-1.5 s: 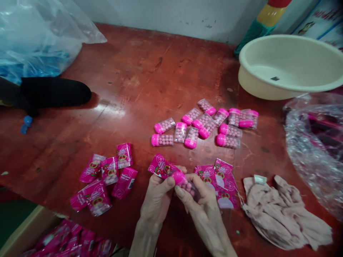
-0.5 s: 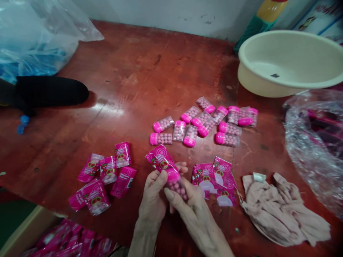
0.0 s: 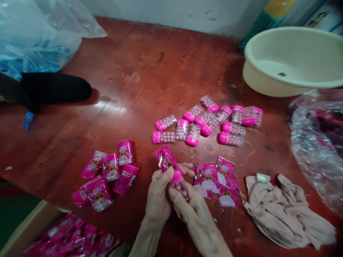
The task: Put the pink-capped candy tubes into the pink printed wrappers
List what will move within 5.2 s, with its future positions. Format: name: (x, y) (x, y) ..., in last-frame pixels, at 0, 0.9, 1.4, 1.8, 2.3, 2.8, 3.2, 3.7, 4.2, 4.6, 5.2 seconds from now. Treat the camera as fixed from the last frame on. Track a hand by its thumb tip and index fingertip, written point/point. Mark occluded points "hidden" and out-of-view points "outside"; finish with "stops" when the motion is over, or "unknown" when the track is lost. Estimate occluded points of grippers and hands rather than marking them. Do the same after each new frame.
pink-capped candy tube: (181, 185) (183, 187) (174, 191) (182, 202) (183, 203) (178, 178) (193, 188) (197, 217) (195, 196) (193, 200) (188, 186)
pink printed wrapper: (167, 160) (174, 159) (177, 161) (196, 177) (199, 179) (164, 151) (176, 166) (178, 178) (178, 167) (177, 170) (177, 161)
left hand: (173, 169)/(185, 174) (179, 171)/(186, 173) (175, 169)/(184, 185) (187, 178)/(192, 204) (190, 180)/(188, 207) (167, 165)/(178, 170) (184, 186)/(184, 182) (186, 199)/(189, 195) (189, 183)/(198, 180) (182, 188)/(196, 187) (185, 181)/(186, 171)

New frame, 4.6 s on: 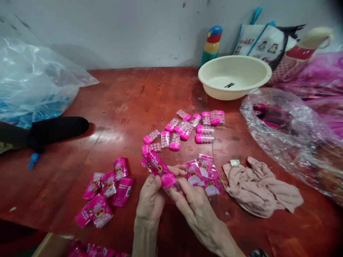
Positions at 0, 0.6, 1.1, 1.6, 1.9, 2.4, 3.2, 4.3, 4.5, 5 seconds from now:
pink-capped candy tube: (171, 186) (171, 180) (175, 179) (172, 181) (174, 186) hidden hidden (174, 180) (175, 184) (179, 177)
pink printed wrapper: (155, 165) (157, 160) (159, 161) (147, 161) (161, 166) (169, 179) (166, 180) (157, 175) stops
left hand: (159, 175)/(172, 175) (163, 172)/(167, 168) (166, 169)/(170, 168) (156, 164)/(163, 164) (170, 171)/(173, 176) (163, 176)/(158, 172) (162, 172)/(165, 171) (152, 168)/(153, 168) (150, 169)/(150, 169) (154, 170)/(154, 168)
right hand: (176, 195)/(169, 187) (172, 185)/(168, 186) (174, 184)/(172, 184) (182, 190)/(175, 184) (176, 171)/(175, 169) (179, 175)/(184, 191) (177, 173)/(181, 192) (176, 183)/(177, 175) (177, 188)/(177, 187) (179, 178)/(182, 183)

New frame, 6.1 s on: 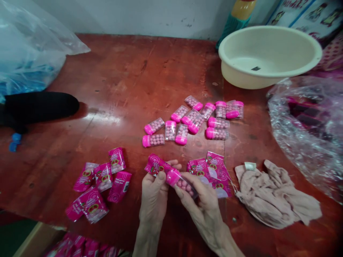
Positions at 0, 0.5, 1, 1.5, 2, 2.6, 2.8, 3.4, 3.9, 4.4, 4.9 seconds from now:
pink-capped candy tube: (182, 184) (179, 185) (178, 183) (183, 182) (183, 180) (184, 179) (179, 178) (181, 177) (180, 177) stops
pink printed wrapper: (158, 167) (157, 169) (158, 165) (169, 163) (173, 161) (171, 161) (167, 160) (166, 161) (169, 159) (164, 161) (169, 161)
left hand: (166, 170)/(169, 164) (166, 182)/(180, 174) (167, 175)/(179, 174) (178, 175)/(185, 173) (181, 173)/(184, 166) (178, 175)/(179, 173) (171, 170)/(178, 169) (175, 171)/(179, 164) (174, 172)/(179, 167) (168, 168)/(176, 165) (174, 172)/(179, 164)
right hand: (179, 190)/(177, 179) (178, 193)/(173, 186) (176, 190)/(170, 178) (178, 188)/(175, 185) (182, 182)/(180, 189) (180, 182)/(179, 189) (180, 180)/(179, 191) (179, 180)/(176, 187) (183, 186)/(178, 180) (178, 189)/(176, 181) (181, 186)/(175, 175)

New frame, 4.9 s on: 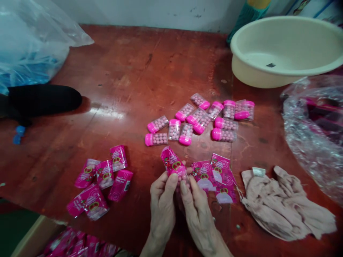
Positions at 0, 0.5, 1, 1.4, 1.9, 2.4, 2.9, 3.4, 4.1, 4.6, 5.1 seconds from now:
pink-capped candy tube: (181, 180) (187, 185) (187, 184) (193, 185) (195, 181) (189, 175) (194, 178) (205, 207) (210, 215) (211, 208) (207, 208)
pink printed wrapper: (171, 162) (196, 169) (201, 168) (214, 172) (209, 164) (201, 159) (206, 161) (194, 177) (197, 191) (201, 184) (194, 186)
left hand: (177, 175)/(182, 166) (198, 194)/(196, 184) (189, 185)/(192, 190) (196, 189)/(197, 197) (193, 182)/(196, 193) (189, 178)/(192, 188) (195, 180)/(200, 181) (191, 169)/(185, 160) (192, 182)/(189, 190) (193, 178)/(191, 181) (189, 178)/(184, 186)
right hand: (183, 189)/(178, 176) (196, 175)/(196, 179) (192, 178)/(189, 180) (200, 172)/(196, 172) (199, 173)/(198, 179) (193, 178)/(190, 176) (195, 174)/(187, 170) (204, 191)/(196, 203) (210, 193)/(204, 213) (213, 186)/(206, 204) (208, 188)/(203, 207)

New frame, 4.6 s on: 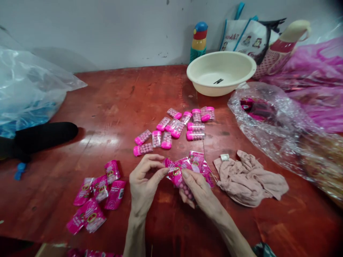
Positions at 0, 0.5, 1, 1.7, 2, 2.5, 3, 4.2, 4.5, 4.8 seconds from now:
pink-capped candy tube: (184, 188) (180, 189) (183, 176) (178, 174) (175, 176) (176, 167) (173, 176) stops
pink printed wrapper: (174, 171) (168, 174) (170, 163) (165, 160) (161, 161) (166, 154) (171, 155) (174, 157) (176, 158) (177, 159)
left hand: (166, 168)/(165, 170) (163, 168)/(159, 174) (176, 167)/(177, 169) (174, 163)/(177, 163) (175, 164)/(181, 167) (174, 165)/(183, 164) (169, 168)/(176, 176) (177, 173)/(180, 178) stops
right hand: (182, 171)/(182, 187) (179, 174)/(179, 190) (179, 175)/(177, 181) (179, 182)/(176, 173) (176, 185)/(176, 174) (179, 175)/(173, 174) (183, 174)/(176, 164) (184, 172)/(182, 179) (192, 175)/(183, 183) (188, 178)/(184, 186)

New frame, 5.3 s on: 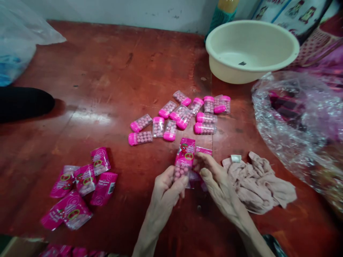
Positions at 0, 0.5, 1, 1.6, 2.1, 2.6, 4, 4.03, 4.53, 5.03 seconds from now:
pink-capped candy tube: (182, 171) (183, 176) (186, 193) (183, 181) (184, 182) (185, 181) (168, 187) (169, 188) (166, 189) (170, 187)
pink printed wrapper: (186, 153) (188, 156) (184, 167) (177, 162) (175, 168) (180, 160) (160, 175) (162, 176) (159, 171) (166, 177)
left hand: (187, 176)/(188, 179) (191, 179)/(192, 178) (176, 164)/(179, 169) (180, 169)/(183, 176) (183, 182)/(187, 179) (171, 185)/(179, 175) (177, 179)/(188, 184) (176, 180)/(188, 184) (163, 173)/(172, 170) (172, 182)/(178, 190)
right hand: (195, 168)/(192, 162) (183, 168)/(182, 172) (180, 178)/(181, 181) (185, 191)/(178, 196) (185, 195)/(179, 194) (187, 185)/(180, 199) (168, 201)/(164, 208) (168, 202)/(163, 209) (165, 201)/(163, 208) (168, 194)/(161, 193)

